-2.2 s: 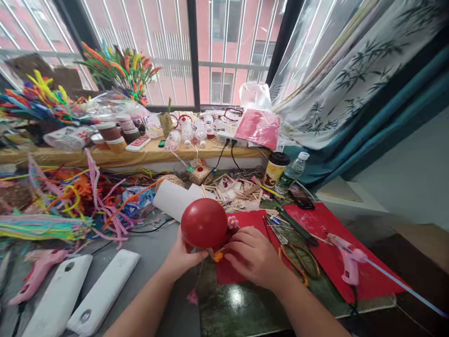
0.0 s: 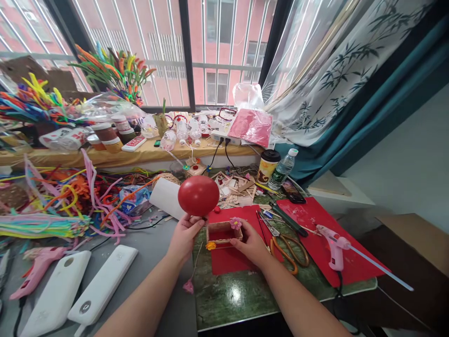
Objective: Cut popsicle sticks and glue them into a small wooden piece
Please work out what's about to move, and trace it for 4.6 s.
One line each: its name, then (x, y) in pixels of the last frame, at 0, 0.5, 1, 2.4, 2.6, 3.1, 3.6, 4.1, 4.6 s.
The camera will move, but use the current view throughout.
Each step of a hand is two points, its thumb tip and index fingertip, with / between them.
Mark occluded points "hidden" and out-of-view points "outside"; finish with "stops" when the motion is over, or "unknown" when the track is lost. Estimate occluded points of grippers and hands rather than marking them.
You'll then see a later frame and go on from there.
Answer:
red balloon: (199, 196) (215, 220) (224, 211) (228, 230) (230, 223) (213, 249) (230, 244) (270, 249) (260, 230)
small cardboard basket with flowers: (224, 235) (226, 240) (214, 237) (203, 247) (203, 248) (205, 247) (216, 269) (237, 269) (221, 249)
left hand: (204, 221)/(201, 212) (198, 220)/(198, 216) (201, 225)/(206, 221) (198, 240)/(197, 243) (198, 242)/(202, 239) (204, 245)/(208, 237) (203, 242)/(209, 238) (230, 295)/(239, 245) (207, 260)/(212, 227)
right hand: (231, 240)/(233, 220) (233, 254)/(245, 212) (226, 223)/(238, 194) (230, 247)/(242, 211) (232, 240)/(244, 207) (211, 251)/(199, 232) (216, 231)/(220, 238) (254, 233)/(256, 241) (251, 256)/(240, 254)

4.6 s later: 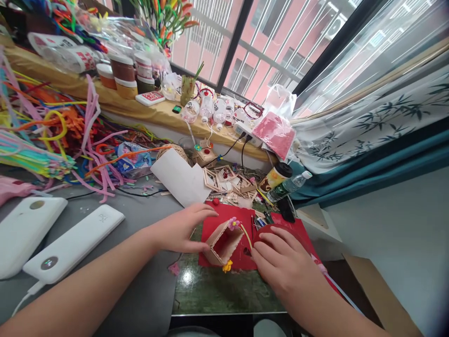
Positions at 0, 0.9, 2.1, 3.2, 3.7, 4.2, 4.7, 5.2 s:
red balloon: (277, 240) (251, 233) (265, 241) (266, 239) (271, 250) (268, 238) (256, 231) (255, 234)
small cardboard basket with flowers: (224, 243) (220, 235) (224, 234) (221, 232) (225, 232) (224, 227) (218, 227) (214, 226)
left hand: (211, 251)/(223, 220) (210, 247)/(211, 247) (222, 254)/(225, 256) (221, 258)/(225, 258) (227, 276)/(222, 279) (221, 255)/(222, 259) (216, 248)/(210, 254) (213, 250)/(213, 254)
right hand: (260, 262)/(248, 256) (227, 258)/(215, 241) (246, 278)/(230, 252) (240, 283)/(229, 262) (242, 273)/(238, 268) (243, 266)/(234, 250) (230, 264)/(225, 247) (234, 276)/(226, 253)

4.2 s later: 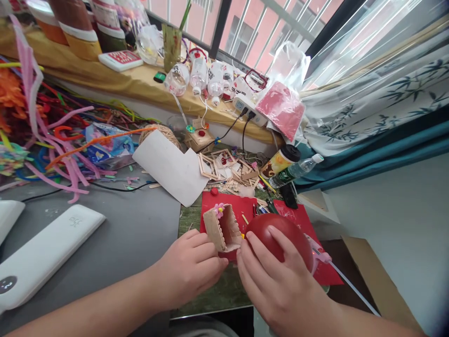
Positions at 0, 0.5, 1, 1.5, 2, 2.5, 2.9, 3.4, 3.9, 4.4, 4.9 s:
red balloon: (279, 243) (262, 231) (261, 234) (259, 233) (261, 233) (254, 228) (255, 229) (255, 229) stops
small cardboard basket with flowers: (224, 228) (217, 227) (212, 226) (211, 226) (213, 226) (209, 225) stops
left hand: (221, 264)/(222, 268) (215, 253)/(208, 260) (212, 256)/(211, 259) (213, 257)/(212, 258) (214, 257)/(214, 255) (213, 259)/(211, 260) (219, 258)/(222, 253) (221, 252)/(219, 250) (222, 253)/(224, 248) (215, 257)/(221, 257) (216, 257)/(213, 262)
right hand: (249, 279)/(237, 258) (232, 271)/(226, 250) (236, 281)/(227, 255) (232, 281)/(224, 253) (235, 286)/(227, 261) (236, 282)/(232, 259) (240, 280)/(232, 255) (242, 281)/(235, 258) (238, 271)/(232, 253) (238, 273)/(234, 256) (239, 273)/(236, 256)

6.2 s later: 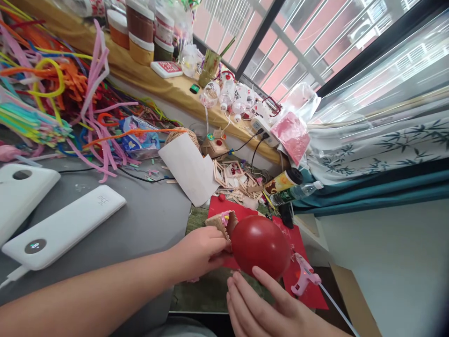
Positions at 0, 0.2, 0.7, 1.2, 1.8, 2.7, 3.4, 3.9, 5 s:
red balloon: (260, 246) (260, 247) (254, 245) (225, 193) (230, 201) (243, 194) (230, 188) (228, 183) (229, 189)
small cardboard basket with flowers: (222, 227) (223, 231) (225, 231) (223, 224) (236, 224) (233, 219) (228, 216) (231, 216) (240, 221)
left hand: (230, 259)/(235, 255) (222, 248)/(228, 248) (227, 257)/(223, 211) (221, 229)/(219, 209) (231, 231)/(226, 216) (244, 206)/(231, 168) (223, 196)/(215, 165) (220, 180)/(215, 163) (222, 185)/(217, 163)
right hand: (244, 321)/(231, 305) (285, 290)/(287, 289) (250, 253)/(250, 237) (228, 256)/(239, 227) (249, 239)/(263, 217) (236, 230)/(248, 209) (231, 229)/(243, 209) (234, 228)/(245, 208) (240, 214)/(232, 206)

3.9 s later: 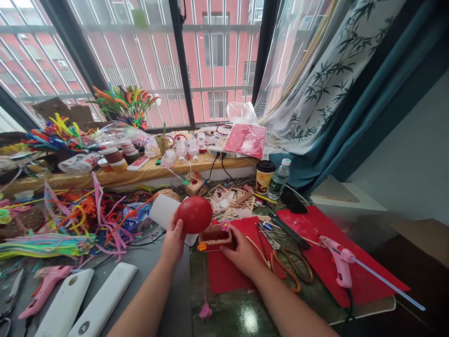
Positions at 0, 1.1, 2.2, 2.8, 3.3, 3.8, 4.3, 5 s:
red balloon: (194, 214) (193, 219) (203, 228) (199, 230) (196, 219) (200, 215) (202, 214) (191, 230)
small cardboard basket with flowers: (215, 238) (214, 240) (212, 247) (210, 251) (210, 246) (212, 246) stops
left hand: (180, 218)/(180, 206) (178, 221)/(179, 206) (199, 261)/(194, 224) (208, 256)/(207, 239) (206, 259)/(205, 230) (207, 259)/(207, 232) (207, 260)/(208, 231) (207, 260)/(208, 237)
right hand: (223, 248)/(225, 224) (208, 234)/(203, 230) (224, 237)/(223, 220) (209, 254)/(212, 206) (204, 221)/(207, 198) (207, 208)/(209, 201) (220, 221)/(225, 204) (203, 253)/(206, 205)

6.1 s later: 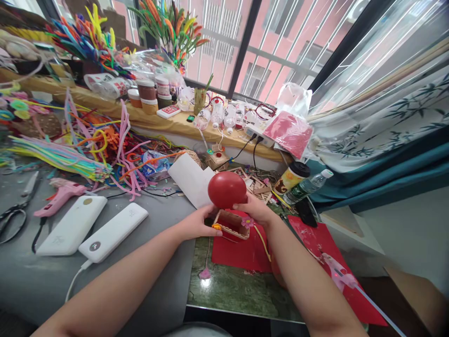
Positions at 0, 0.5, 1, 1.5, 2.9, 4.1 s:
red balloon: (227, 190) (229, 190) (226, 193) (227, 193) (223, 200) (222, 186)
small cardboard basket with flowers: (232, 224) (231, 223) (232, 225) (233, 225) (225, 228) (249, 236)
left hand: (222, 235)/(228, 209) (223, 235)/(230, 206) (222, 236)/(227, 213) (224, 233)/(227, 210) (227, 235)/(231, 214) (217, 195)/(221, 181)
right hand: (233, 208)/(228, 193) (235, 210)/(229, 195) (237, 216)/(228, 197) (239, 210)/(249, 188) (218, 222)/(244, 191) (242, 219)/(243, 198)

